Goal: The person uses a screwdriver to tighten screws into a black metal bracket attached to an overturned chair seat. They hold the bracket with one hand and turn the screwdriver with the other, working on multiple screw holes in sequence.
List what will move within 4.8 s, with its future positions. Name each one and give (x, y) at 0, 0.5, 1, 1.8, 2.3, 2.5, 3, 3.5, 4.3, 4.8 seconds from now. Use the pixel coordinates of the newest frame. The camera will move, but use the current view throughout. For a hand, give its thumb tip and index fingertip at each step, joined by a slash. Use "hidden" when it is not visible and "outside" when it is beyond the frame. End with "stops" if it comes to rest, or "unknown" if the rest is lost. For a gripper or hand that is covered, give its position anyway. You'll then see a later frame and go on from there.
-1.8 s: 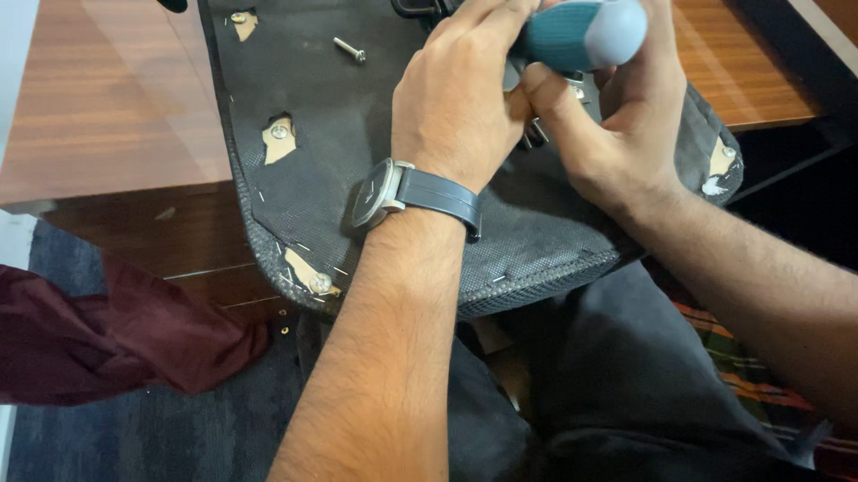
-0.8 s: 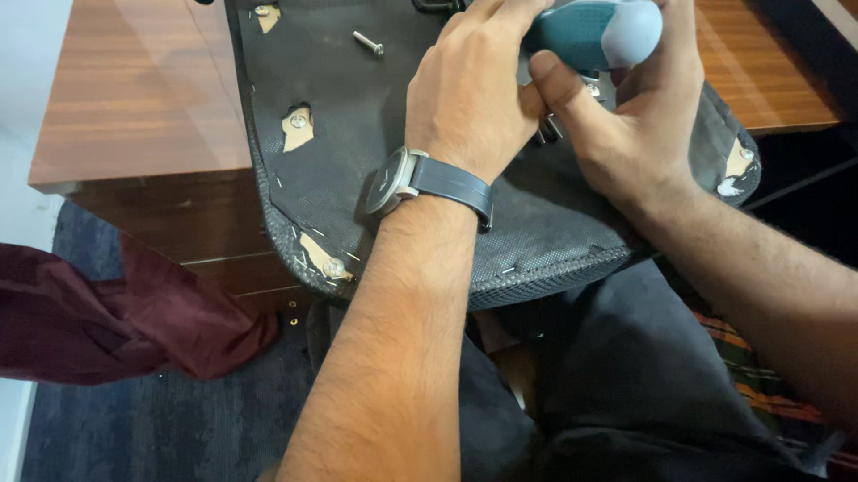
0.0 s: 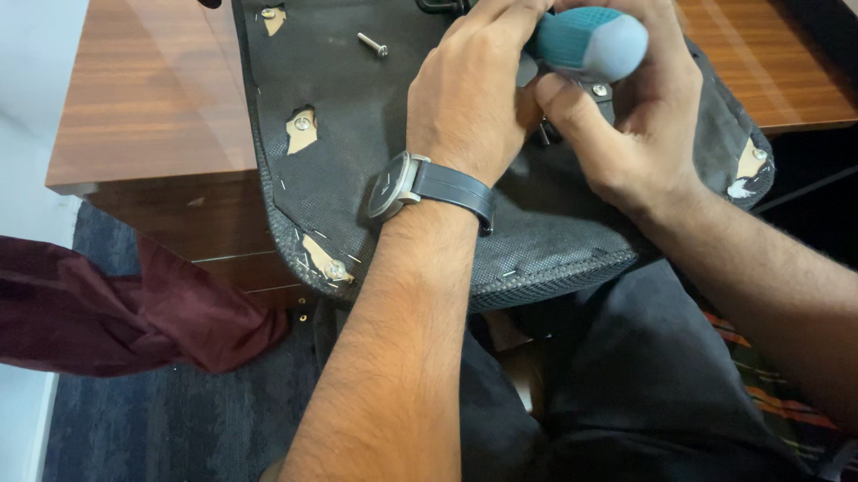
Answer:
teal and grey screwdriver: (582, 42) (590, 44) (574, 47) (595, 47) (587, 43) (587, 39) (609, 46) (605, 45) (607, 51) (597, 47)
left hand: (530, 83)/outside (541, 79)/outside (529, 81)/outside (539, 77)/outside (538, 84)/outside (538, 84)/outside (554, 76)/outside (547, 77)/outside (548, 78)/(554, 1) (540, 88)/outside
right hand: (553, 91)/(585, 25) (549, 86)/(588, 25) (535, 83)/(572, 29) (546, 78)/(590, 21) (546, 84)/(588, 17) (542, 73)/(602, 12) (548, 60)/(601, 1) (558, 76)/(603, 10) (547, 69)/(608, 7) (554, 81)/(600, 15)

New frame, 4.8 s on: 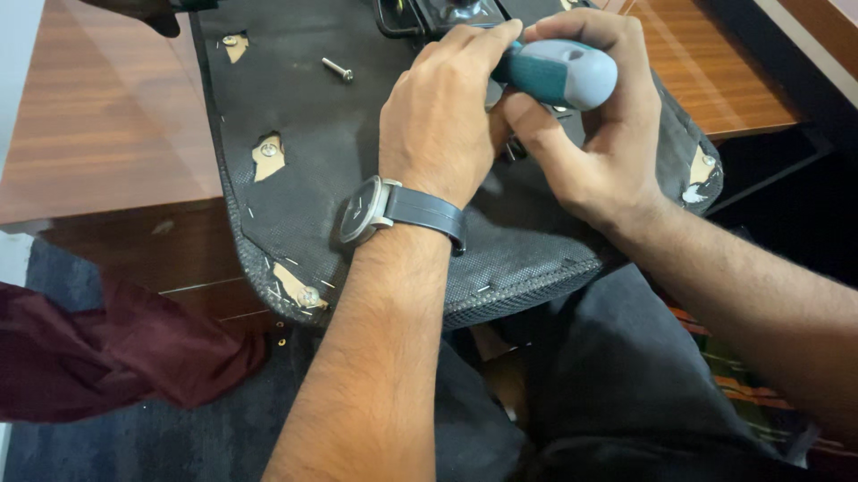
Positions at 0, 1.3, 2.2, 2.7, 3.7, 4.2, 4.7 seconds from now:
teal and grey screwdriver: (552, 72) (550, 82) (548, 88) (542, 79) (532, 67) (529, 73) (537, 73)
left hand: (505, 108)/(514, 22) (499, 105)/(504, 33) (499, 110)/(515, 28) (495, 104)/(502, 25) (494, 104)/(498, 20) (488, 112)/(499, 31) (495, 106)/(494, 29)
right hand: (514, 104)/(554, 43) (514, 110)/(542, 47) (513, 115)/(542, 59) (502, 105)/(535, 51) (508, 115)/(538, 36) (504, 112)/(537, 40) (494, 107)/(544, 37)

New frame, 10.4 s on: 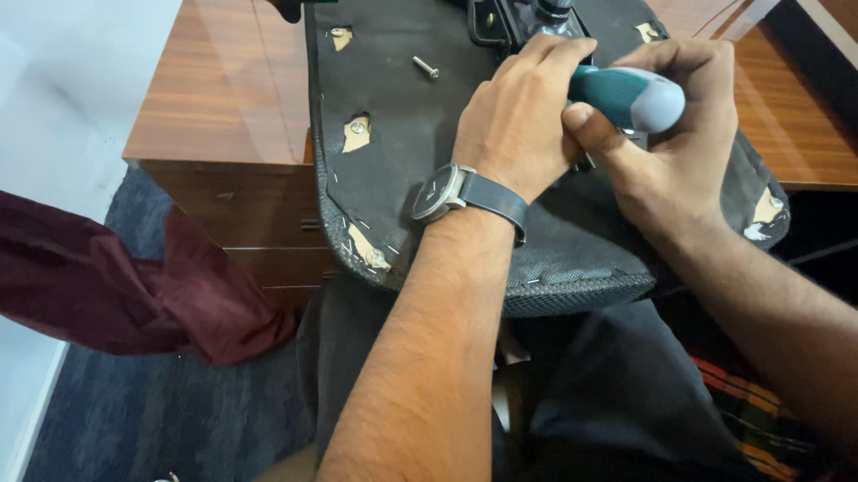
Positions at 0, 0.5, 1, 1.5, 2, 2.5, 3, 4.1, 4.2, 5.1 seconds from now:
left hand: (576, 118)/(589, 39) (562, 110)/(590, 41) (578, 124)/(587, 42) (570, 122)/(589, 39) (570, 120)/(579, 41) (584, 116)/(589, 51) stops
right hand: (570, 112)/(639, 63) (579, 118)/(641, 47) (583, 130)/(614, 68) (577, 122)/(627, 56) (574, 116)/(636, 62) (574, 121)/(635, 66) (586, 149)/(622, 74) (573, 123)/(637, 71) (584, 128)/(630, 69) (588, 128)/(631, 62)

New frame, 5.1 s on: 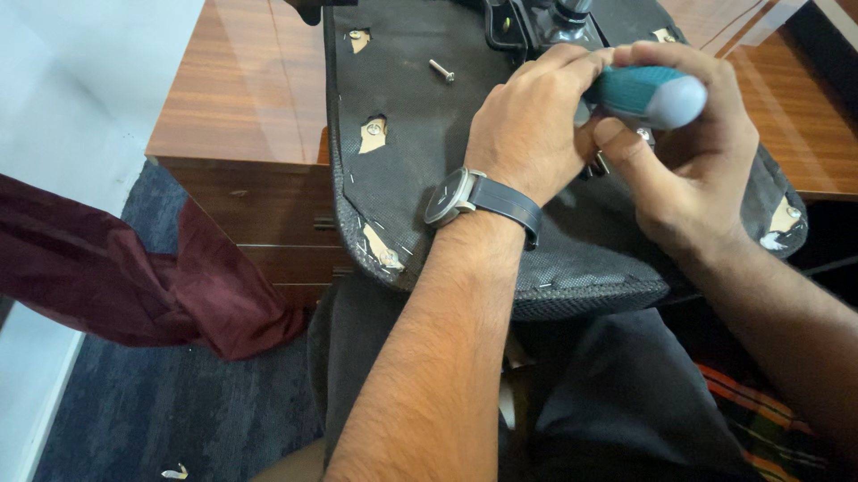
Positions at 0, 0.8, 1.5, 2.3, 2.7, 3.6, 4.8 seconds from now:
teal and grey screwdriver: (641, 95) (645, 98) (635, 104) (638, 109) (630, 102) (630, 103) (622, 110)
left hand: (601, 126)/(608, 57) (607, 120)/(609, 45) (598, 125)/(598, 62) (606, 125)/(597, 56) (595, 140)/(601, 50) (586, 133)/(600, 46) (582, 130)/(599, 43)
right hand: (607, 132)/(652, 67) (611, 134)/(655, 72) (591, 128)/(659, 72) (603, 125)/(659, 82) (589, 129)/(655, 75) (593, 129)/(652, 76) (585, 139)/(623, 78)

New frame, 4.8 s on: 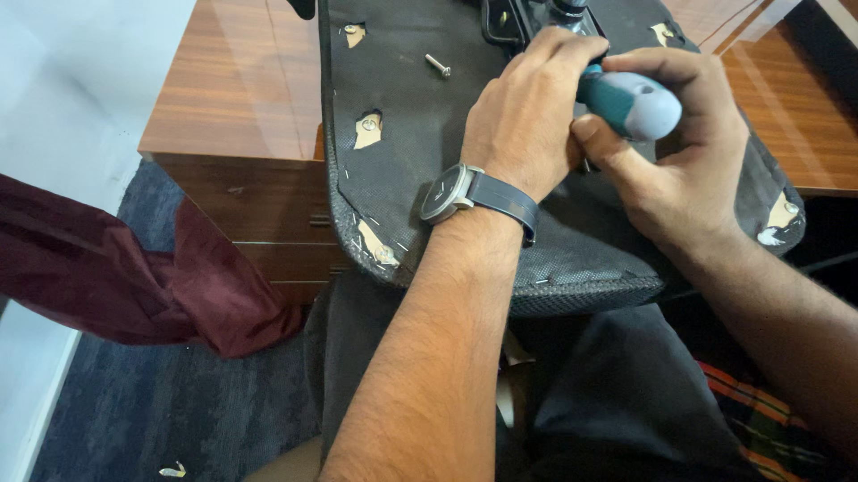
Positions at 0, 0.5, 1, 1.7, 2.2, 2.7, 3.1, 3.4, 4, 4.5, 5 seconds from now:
teal and grey screwdriver: (623, 102) (624, 96) (624, 100) (632, 87) (625, 88) (640, 94) (645, 92) (639, 95) (640, 92) (634, 90) (631, 80)
left hand: (584, 123)/(601, 34) (583, 130)/(605, 47) (585, 127)/(606, 46) (608, 122)/(603, 38) (586, 123)/(606, 42) (606, 109)/(601, 40) (610, 112)/(604, 36) (604, 120)/(603, 49) (602, 113)/(594, 34) (590, 119)/(602, 43) (605, 121)/(609, 42)
right hand: (586, 132)/(626, 69) (588, 126)/(627, 64) (589, 130)/(628, 70) (600, 121)/(654, 61) (591, 125)/(655, 67) (600, 119)/(661, 67) (608, 111)/(653, 61) (617, 125)/(642, 61) (610, 119)/(650, 56) (594, 121)/(657, 58) (605, 123)/(657, 59)

